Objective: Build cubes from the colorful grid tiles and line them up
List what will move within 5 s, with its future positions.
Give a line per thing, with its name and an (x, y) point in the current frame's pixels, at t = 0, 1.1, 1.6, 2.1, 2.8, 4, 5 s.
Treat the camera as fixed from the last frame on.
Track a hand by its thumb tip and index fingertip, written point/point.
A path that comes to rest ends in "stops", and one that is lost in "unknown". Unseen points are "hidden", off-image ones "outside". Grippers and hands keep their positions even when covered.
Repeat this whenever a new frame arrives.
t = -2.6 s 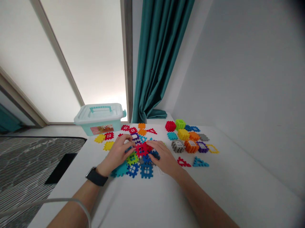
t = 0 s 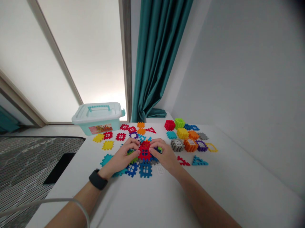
red square window tile: (145, 152) (144, 146) (145, 147) (148, 145) (168, 127) (171, 121) (171, 121)
left hand: (141, 150)/(139, 156) (140, 154)/(139, 142) (141, 155)/(140, 142) (142, 152)/(143, 140) (165, 133)/(164, 125) (169, 124)/(167, 121) (169, 125)/(167, 121)
right hand: (150, 148)/(150, 151) (148, 153)/(147, 141) (148, 154)/(148, 139) (150, 152)/(149, 137) (190, 134)/(186, 131) (197, 137)/(192, 133) (197, 137)/(192, 133)

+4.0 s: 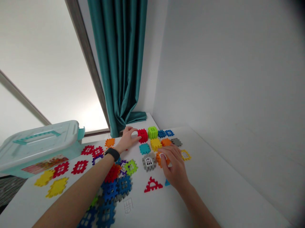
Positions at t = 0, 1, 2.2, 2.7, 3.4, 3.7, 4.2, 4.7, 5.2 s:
blue square window tile: (80, 189) (80, 189) (80, 189) (80, 189) (80, 189) (78, 191) (78, 188) (70, 187) (86, 195)
left hand: (140, 137)/(139, 132) (140, 138)/(139, 132) (115, 153)/(117, 153) (88, 175)/(92, 173) (73, 197)/(81, 190) (75, 196)/(80, 187) (76, 196)/(79, 186) (74, 193)/(72, 178) (88, 204)/(83, 186)
right hand: (163, 156)/(158, 152) (163, 156)/(158, 151) (147, 159)/(141, 158) (119, 172)/(114, 172) (102, 186)/(96, 187) (105, 186)/(99, 182) (102, 189)/(95, 185) (100, 190)/(93, 189) (98, 188)/(101, 193)

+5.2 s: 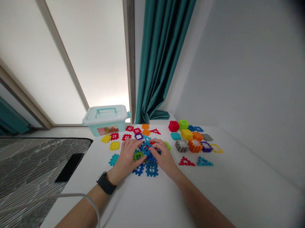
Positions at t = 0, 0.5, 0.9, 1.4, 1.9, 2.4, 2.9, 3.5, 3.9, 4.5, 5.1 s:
blue square window tile: (145, 148) (146, 155) (143, 149) (143, 149) (143, 149) (143, 148) (143, 147) (146, 154) (146, 154) (145, 152) (145, 150)
left hand: (144, 156)/(143, 142) (142, 160)/(144, 148) (141, 155)/(139, 144) (142, 156)/(139, 144) (142, 156)/(139, 144) (137, 152)/(139, 144) (137, 152)/(138, 145) (140, 151)/(140, 157) (141, 151)/(138, 157) (141, 151)/(141, 156) (140, 157)/(140, 146)
right hand: (150, 148)/(151, 152) (148, 151)/(150, 156) (148, 155)/(147, 142) (148, 156)/(146, 143) (150, 154)/(147, 146) (151, 154)/(148, 146) (151, 152)/(146, 149) (151, 148)/(149, 151) (150, 149)/(152, 154) (151, 151)/(148, 152) (147, 157)/(146, 144)

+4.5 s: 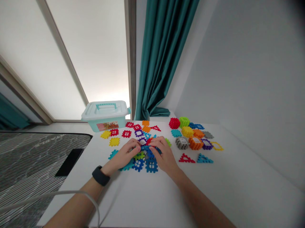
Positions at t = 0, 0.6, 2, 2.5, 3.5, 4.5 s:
blue square window tile: (145, 148) (145, 146) (144, 145) (146, 145) (184, 145) (206, 126)
left hand: (141, 148)/(141, 152) (140, 153)/(140, 142) (140, 152)/(141, 141) (142, 153)/(143, 141) (180, 152)/(179, 141) (170, 136)/(169, 137)
right hand: (151, 147)/(149, 148) (147, 153)/(146, 140) (148, 152)/(145, 140) (151, 152)/(146, 146) (186, 152)/(185, 146) (204, 130)/(202, 127)

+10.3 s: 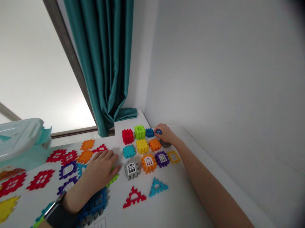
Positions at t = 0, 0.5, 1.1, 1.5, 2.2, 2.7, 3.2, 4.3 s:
red square grid tile: hidden hidden hidden hidden hidden (79, 191) (76, 194) (61, 205)
left hand: (118, 165)/(117, 162) (118, 165)/(116, 163) (117, 165)/(117, 163) (117, 167)/(117, 163) (109, 172)/(109, 165) (72, 195)/(83, 183) (65, 208)/(72, 203) (53, 219)/(51, 220)
right hand: (155, 135)/(154, 134) (154, 134)/(151, 134) (155, 134)/(152, 134) (154, 136)/(151, 136) (139, 150)/(135, 150) (101, 177)/(97, 175) (84, 202)/(80, 199) (76, 212)/(64, 208)

